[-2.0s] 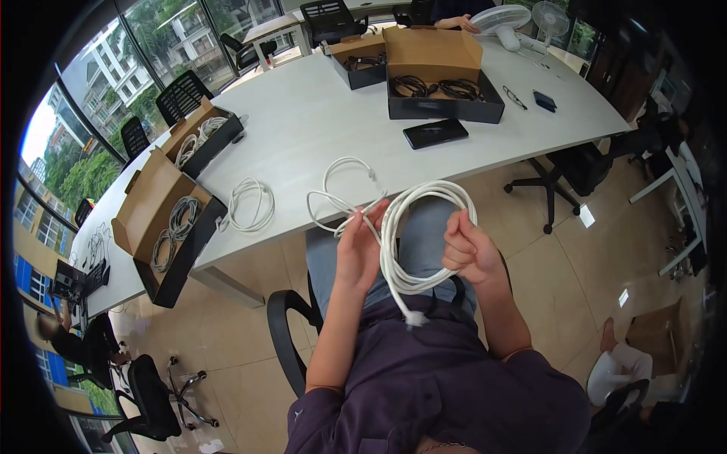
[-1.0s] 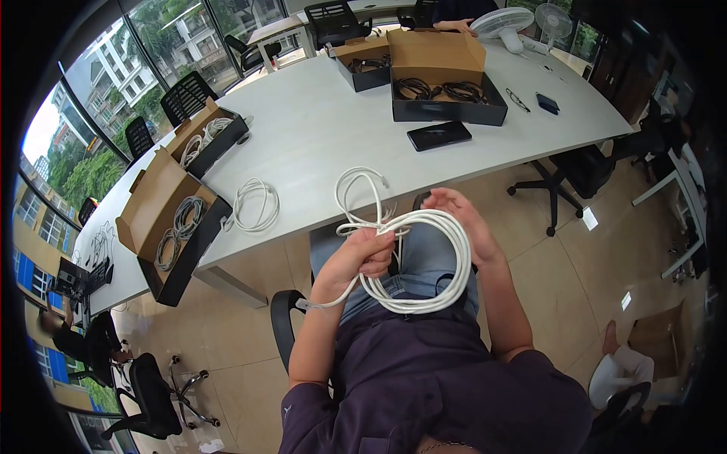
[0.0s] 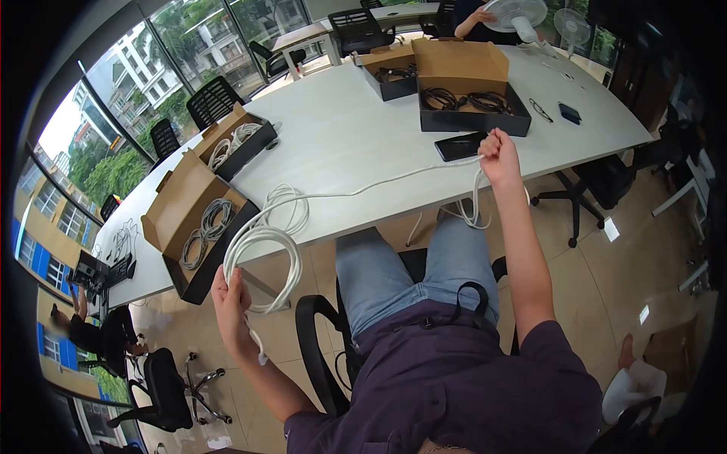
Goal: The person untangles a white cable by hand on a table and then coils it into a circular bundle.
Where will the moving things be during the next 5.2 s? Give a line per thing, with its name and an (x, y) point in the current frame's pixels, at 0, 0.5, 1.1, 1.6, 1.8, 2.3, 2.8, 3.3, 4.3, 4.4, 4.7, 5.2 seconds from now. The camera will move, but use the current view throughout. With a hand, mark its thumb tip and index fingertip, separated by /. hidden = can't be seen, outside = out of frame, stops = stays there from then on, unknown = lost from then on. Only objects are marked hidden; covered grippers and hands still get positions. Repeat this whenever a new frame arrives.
long white cable: (268, 261) (322, 261) (349, 257) (373, 230) (391, 224) (420, 187) (411, 203) (405, 234) (449, 324) (457, 349) (472, 339) (457, 329)
left hand: (240, 269)/(241, 271) (299, 269)/(297, 256) (335, 259)/(335, 254) (340, 214)/(345, 211) (362, 205)/(362, 201) (397, 242)/(390, 227) (409, 254)/(394, 218) (363, 239)/(373, 240) (442, 308)/(446, 304) (450, 331)/(448, 327) (466, 311)/(467, 314) (446, 295)/(449, 299)
right hand: (494, 128)/(494, 134) (466, 213)/(480, 161) (386, 279)/(375, 263) (393, 208)/(405, 224) (412, 192)/(424, 211) (460, 173)/(458, 196) (456, 187)/(459, 223) (440, 217)/(448, 243) (471, 303)/(449, 292) (479, 297)/(436, 267) (407, 279)/(378, 253) (410, 235)/(405, 236)

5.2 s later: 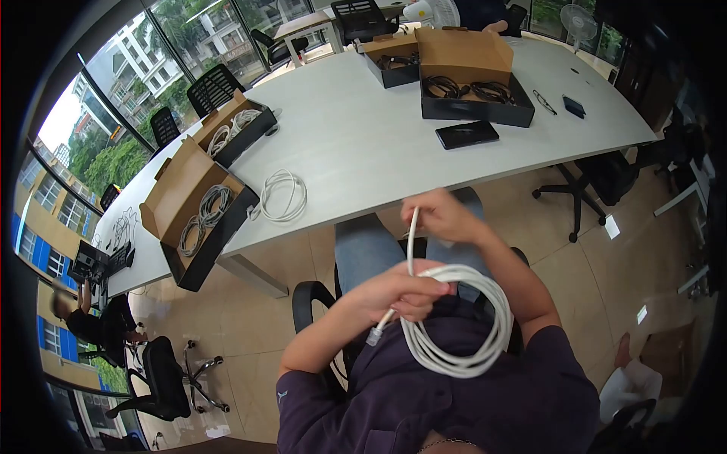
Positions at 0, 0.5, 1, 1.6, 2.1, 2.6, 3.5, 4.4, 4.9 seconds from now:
long white cable: (454, 319) (407, 243) (389, 206) (429, 207) (429, 196) (446, 211) (462, 302) (354, 242) (370, 233)
left hand: (443, 284)/(446, 287) (382, 218)/(382, 221) (344, 196)/(354, 195) (399, 221)/(407, 225) (415, 237)/(462, 250) (394, 209)/(403, 200) (441, 250)/(448, 266) (313, 242)/(324, 238) (339, 239)/(347, 234)
right hand: (408, 221)/(402, 222) (434, 192)/(434, 200) (432, 211)/(422, 212) (455, 183)/(456, 175) (472, 170)/(468, 171) (479, 189)/(477, 189) (429, 203)/(425, 201) (396, 227)/(378, 228) (390, 224)/(383, 218)

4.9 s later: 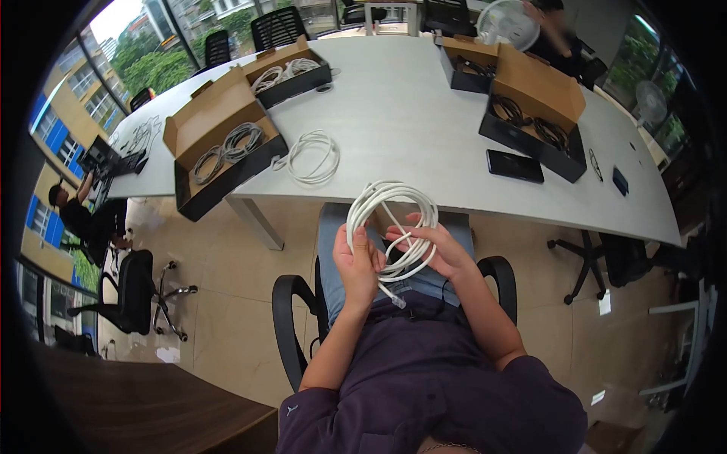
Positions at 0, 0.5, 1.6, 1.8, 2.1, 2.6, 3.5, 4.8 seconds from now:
long white cable: (392, 230) (447, 234) (466, 245) (460, 248) (452, 268) (464, 334) (408, 284) (401, 227)
left hand: (360, 227)/(369, 224) (419, 233)/(420, 233) (427, 250)/(437, 242) (425, 252)/(433, 235) (419, 246)/(416, 267) (454, 305)/(434, 322) (384, 257)/(380, 261) (345, 215)/(353, 231)
right hand: (414, 228)/(408, 218) (482, 219)/(481, 232) (502, 249)/(497, 244) (497, 253)/(492, 252) (487, 287)/(474, 272) (449, 269)/(445, 243) (538, 234)/(541, 227) (454, 251)/(443, 258)

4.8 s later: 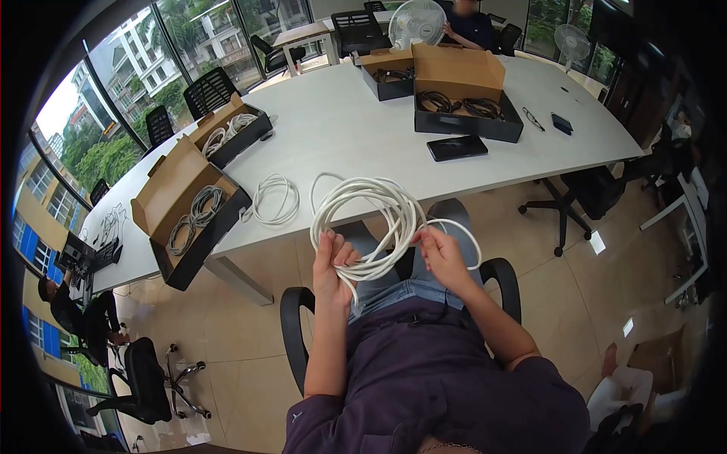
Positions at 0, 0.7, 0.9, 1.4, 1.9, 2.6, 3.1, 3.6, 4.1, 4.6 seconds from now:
long white cable: (368, 228) (360, 238) (349, 236) (317, 232) (318, 239) (437, 299) (406, 271) (429, 256) (453, 275) (453, 270)
left hand: (316, 232)/(328, 244) (315, 234)/(322, 246) (304, 235)/(316, 244) (257, 247)/(277, 248) (306, 251)/(316, 238) (417, 284)/(421, 284) (393, 262)/(384, 264) (403, 254)/(397, 254) (451, 291)/(439, 278) (421, 266)/(425, 271)
right hand: (423, 234)/(417, 245) (433, 234)/(431, 240) (421, 254)/(423, 250) (439, 314)/(413, 289) (426, 329)/(397, 321) (442, 299)/(414, 237) (430, 271)/(418, 259) (451, 250)/(445, 241) (463, 248)/(461, 242) (480, 261)/(468, 260)

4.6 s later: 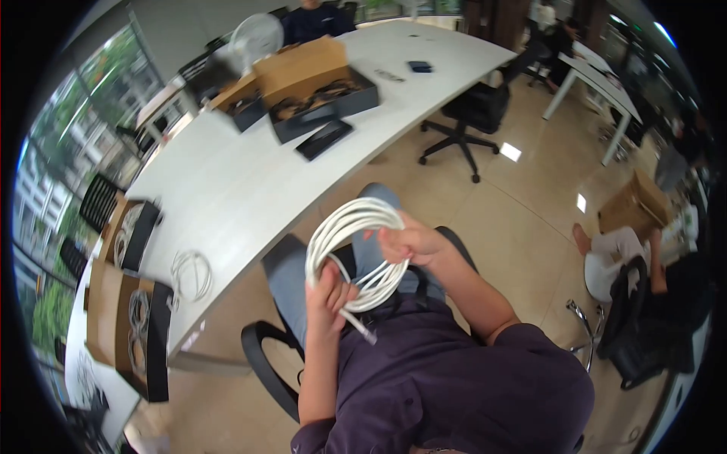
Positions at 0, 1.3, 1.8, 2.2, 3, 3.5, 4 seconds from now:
long white cable: (359, 254) (375, 183) (341, 226) (340, 235) (346, 238) (359, 252) (367, 240)
left hand: (326, 268)/(334, 269) (264, 273)/(287, 253) (303, 254)/(297, 234) (299, 224)/(299, 230) (328, 239)/(305, 210) (339, 246)/(337, 242) (349, 226)/(343, 226)
right hand: (379, 232)/(368, 237) (397, 157)/(391, 159) (352, 204)/(347, 204) (349, 214)/(344, 214) (350, 229)/(342, 224) (366, 245)/(347, 237) (371, 194)/(355, 191)

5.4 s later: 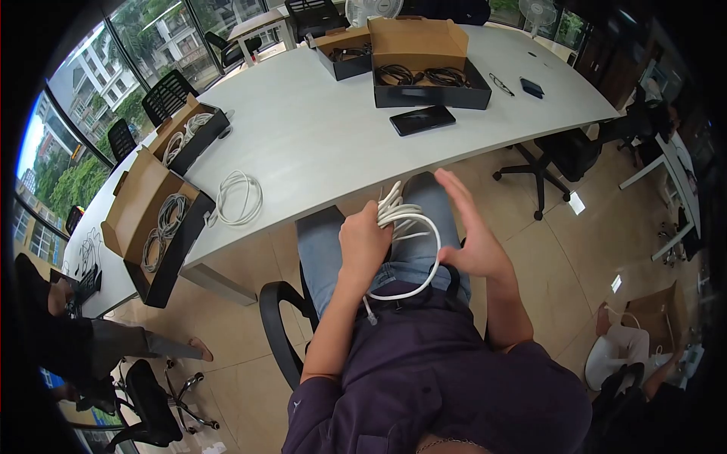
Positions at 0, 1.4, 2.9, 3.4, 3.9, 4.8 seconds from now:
long white cable: (400, 227) (414, 221) (365, 220) (385, 229) (386, 232) (413, 247)
left hand: (389, 220)/(379, 218) (399, 238)/(396, 221) (350, 214)/(349, 223) (350, 214)/(356, 223) (334, 212)/(353, 229) (358, 218)/(398, 233)
right hand: (428, 254)/(442, 176) (438, 193)/(438, 193) (414, 237)/(408, 202) (434, 212)/(423, 214) (415, 236)/(416, 225) (426, 223)/(436, 205)

